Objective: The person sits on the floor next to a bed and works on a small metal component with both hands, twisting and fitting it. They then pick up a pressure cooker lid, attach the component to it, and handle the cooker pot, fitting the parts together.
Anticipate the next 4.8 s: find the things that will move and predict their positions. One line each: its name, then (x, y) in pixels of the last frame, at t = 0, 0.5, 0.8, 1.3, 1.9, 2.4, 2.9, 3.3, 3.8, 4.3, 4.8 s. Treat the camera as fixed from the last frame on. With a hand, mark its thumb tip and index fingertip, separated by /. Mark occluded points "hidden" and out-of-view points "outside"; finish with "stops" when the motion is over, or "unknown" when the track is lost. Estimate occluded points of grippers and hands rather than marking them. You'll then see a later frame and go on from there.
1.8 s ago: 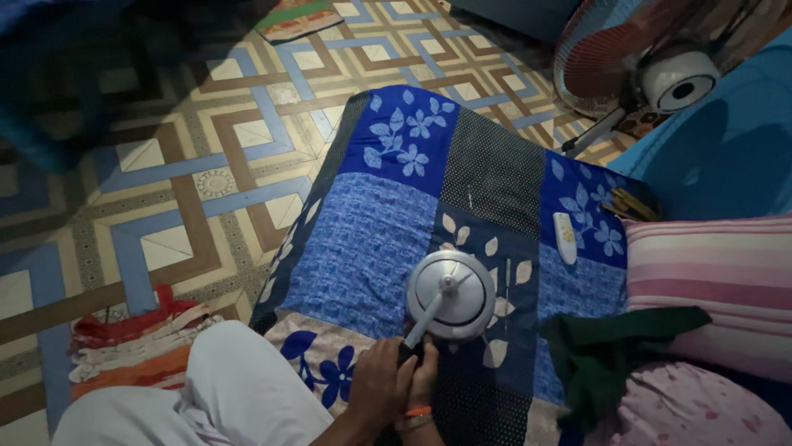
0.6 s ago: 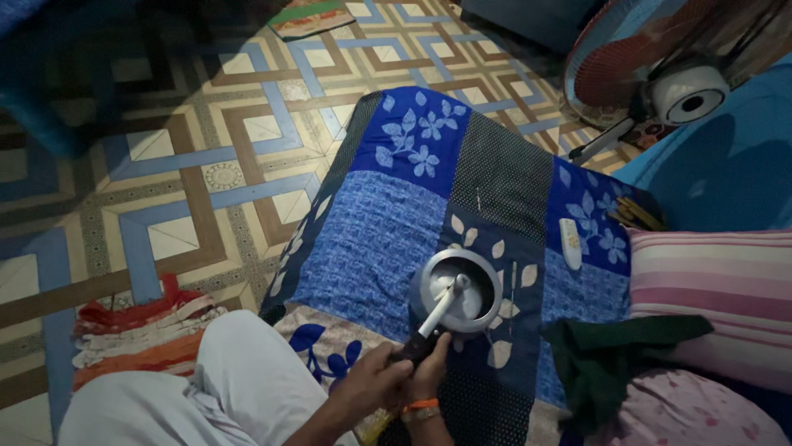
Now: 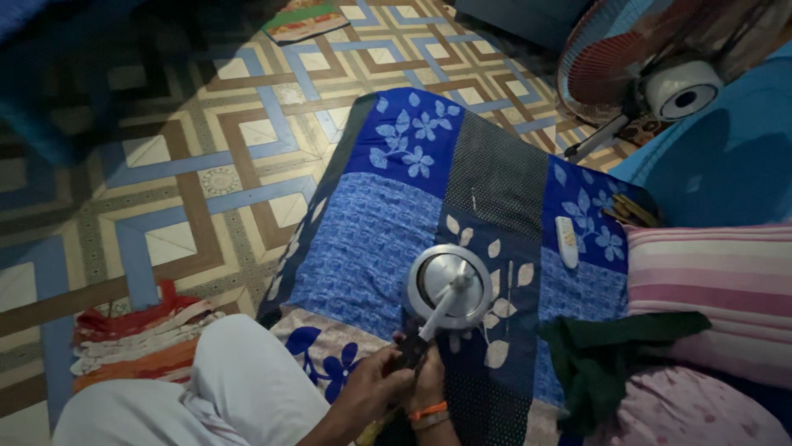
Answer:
small metal pressure cooker pot: (449, 291) (447, 285) (444, 285) (445, 284) (454, 262) (453, 257) (455, 254) (457, 255) (460, 255) (458, 249) (476, 261)
pressure cooker lid with handle: (453, 285) (452, 279) (446, 278) (447, 276) (460, 252) (456, 246) (457, 246) (460, 248) (474, 252) (481, 256) hidden
small yellow-handled screwdriver: (370, 432) (370, 432) (370, 432) (370, 432) (370, 432) (370, 432) (370, 432) (370, 432) (370, 432) (370, 432) (402, 382)
left hand: (408, 376)/(412, 368) (398, 361)/(408, 358) (394, 367)/(407, 360) (392, 367)/(402, 367) (411, 331)/(422, 327) (415, 320)/(424, 320) (408, 328)/(411, 327) (409, 330)/(390, 333) (412, 327)/(410, 339) (425, 379)/(420, 367) (400, 390)/(397, 389)
right hand: (436, 332)/(409, 326) (399, 324)/(402, 339) (393, 329)/(402, 336) (419, 317)/(404, 331) (450, 294)/(431, 296) (438, 292)/(419, 293) (435, 286)/(425, 288) (411, 279)/(418, 295) (426, 283)/(424, 295) (460, 310)/(442, 306) (468, 325)/(460, 322)

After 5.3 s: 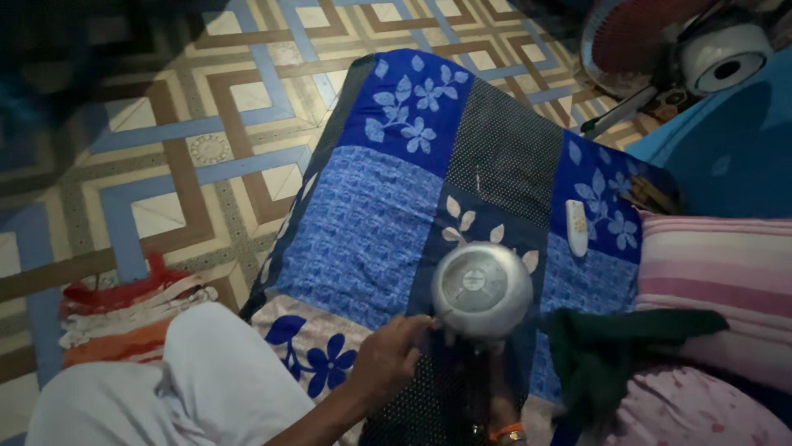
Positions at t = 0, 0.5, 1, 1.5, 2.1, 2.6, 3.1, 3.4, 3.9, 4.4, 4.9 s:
small metal pressure cooker pot: (481, 290) (484, 295) (485, 295) (486, 296) (472, 292) (450, 289) (401, 290) (402, 288) (403, 287) (404, 292) (405, 293)
pressure cooker lid with handle: hidden hidden hidden hidden hidden (487, 291) (409, 280) (411, 282) (410, 280) (409, 287) (410, 288)
small yellow-handled screwdriver: (432, 321) (434, 299) (439, 311) (428, 299) (436, 324) (403, 298) (345, 302) (363, 304) (368, 293) (373, 291) (366, 287)
left hand: (416, 347)/(426, 317) (427, 326)/(433, 302) (429, 330)/(437, 308) (428, 326)/(434, 310) (431, 355)/(438, 331) (399, 314)/(408, 299) (343, 316)/(346, 297) (362, 325)/(367, 301) (371, 318)/(379, 295) (369, 313)/(377, 288) (361, 311)/(372, 291)
right hand: (496, 347)/(469, 349) (498, 352)/(465, 370) (496, 351)/(466, 361) (496, 350)/(469, 363) (482, 351)/(467, 351) (484, 339)/(487, 344) (434, 346)/(469, 349) (419, 344)/(439, 334) (410, 344)/(424, 348) (409, 350)/(428, 349) (408, 352)/(424, 344)

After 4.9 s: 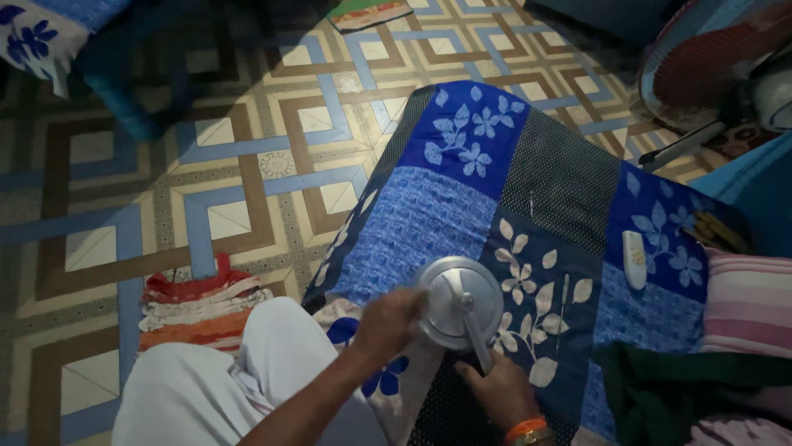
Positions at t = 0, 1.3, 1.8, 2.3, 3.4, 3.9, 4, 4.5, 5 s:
small metal pressure cooker pot: (457, 305) (447, 301) (444, 297) (445, 300) (441, 310) (440, 293) (440, 292) (436, 295) (431, 294)
pressure cooker lid with handle: (462, 300) (448, 289) (451, 287) (453, 294) (447, 310) (449, 287) (448, 285) (445, 286) (438, 285)
small yellow-handled screwdriver: (424, 294) (396, 300) (417, 328) (379, 288) (433, 265) (399, 318) (415, 337) (420, 307) (438, 350)
left hand: (416, 317)/(427, 299) (386, 314)/(395, 301) (406, 353)/(422, 327) (371, 294)/(385, 289) (421, 270)/(430, 268) (395, 346)/(401, 325) (401, 359)/(407, 344) (404, 326)/(423, 303) (422, 342)/(439, 328)
right hand: (457, 363)/(473, 357) (447, 375)/(457, 356) (437, 371)/(443, 364) (437, 375)/(444, 368) (445, 392)/(453, 376) (435, 355)/(437, 364) (446, 347)/(433, 358) (425, 372)/(431, 367) (445, 373)/(444, 353)

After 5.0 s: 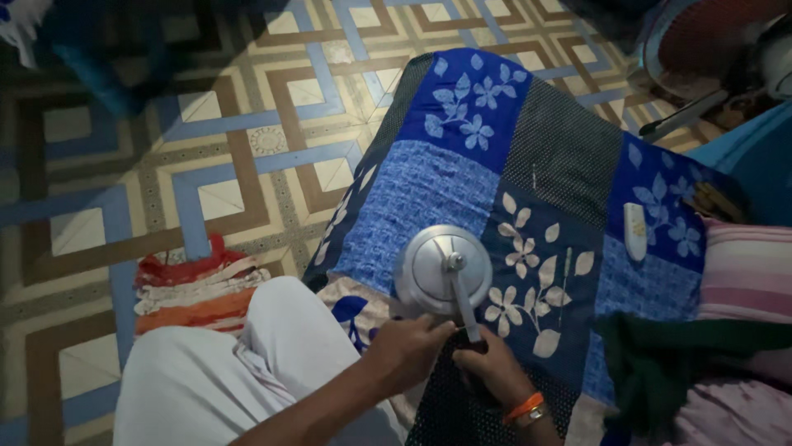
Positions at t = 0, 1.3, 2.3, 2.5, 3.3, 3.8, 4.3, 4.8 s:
small yellow-handled screwdriver: (453, 330) (469, 340) (464, 325) (450, 297) (476, 322) (466, 304) (432, 284) (423, 270)
left hand: (436, 322)/(453, 308) (439, 332)/(457, 315) (438, 340)/(458, 317) (428, 321)/(449, 293) (450, 301)/(475, 288) (445, 309)/(463, 296) (417, 295)/(435, 275) (413, 277)/(427, 263)
right hand: (458, 351)/(456, 332) (464, 354)/(462, 333) (473, 354)/(467, 339) (472, 350)/(470, 344) (478, 337)/(470, 331) (475, 338)/(475, 339) (473, 337)/(474, 335) (471, 341)/(471, 340)

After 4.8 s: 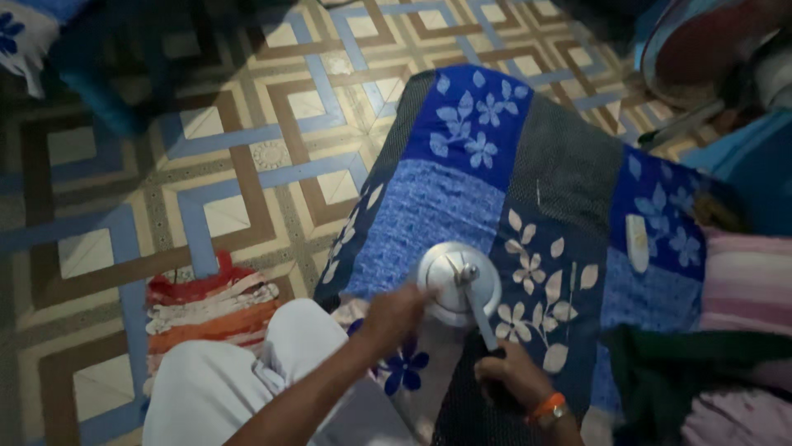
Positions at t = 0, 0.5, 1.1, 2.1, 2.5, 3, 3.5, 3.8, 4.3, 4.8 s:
small yellow-handled screwdriver: (432, 294) (462, 321) (472, 339) (467, 335) (459, 324) (449, 322) (456, 324) (466, 346) (436, 308) (472, 386)
left hand: (422, 301)/(435, 287) (441, 333)/(464, 315) (447, 344)/(469, 327) (449, 332)/(473, 317) (446, 330)/(469, 316) (447, 335)/(470, 318) (439, 348)/(463, 326) (438, 342)/(463, 326) (413, 331)/(437, 304) (460, 411)/(472, 391)
right hand: (479, 362)/(479, 361) (473, 365)/(474, 363) (476, 360)/(476, 359) (474, 367)/(473, 363) (468, 368)/(463, 350) (471, 372)/(463, 355) (475, 375)/(462, 352) (471, 370)/(464, 355) (520, 347)/(480, 356) (496, 362)/(465, 377)

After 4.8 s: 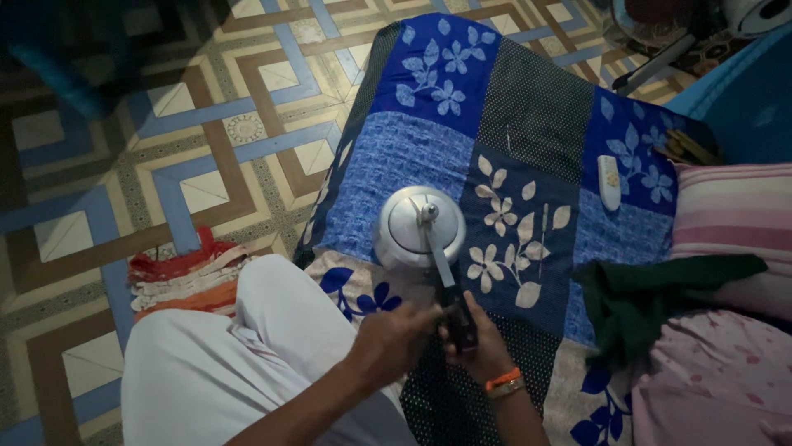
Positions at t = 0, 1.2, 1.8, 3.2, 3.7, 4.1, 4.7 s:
small metal pressure cooker pot: (418, 233) (426, 239) (480, 219) (496, 218) (493, 214) (493, 212) (487, 218)
pressure cooker lid with handle: (423, 221) (433, 231) (487, 213) (504, 215) (506, 210) (506, 209) (492, 221)
small yellow-handled screwdriver: (443, 312) (369, 275) (402, 301) (404, 326) stops
left hand: (433, 336)/(444, 317) (383, 280)/(384, 281) (407, 304)/(406, 299) (477, 332)/(459, 315) (460, 331)/(453, 333) (463, 332)/(459, 324) (461, 328)/(472, 318)
right hand: (472, 297)/(444, 314) (425, 300)/(433, 307) (456, 263)/(454, 280) (467, 289)/(473, 295) (460, 275)/(462, 287) (463, 274)/(462, 286) (456, 295)/(458, 302)

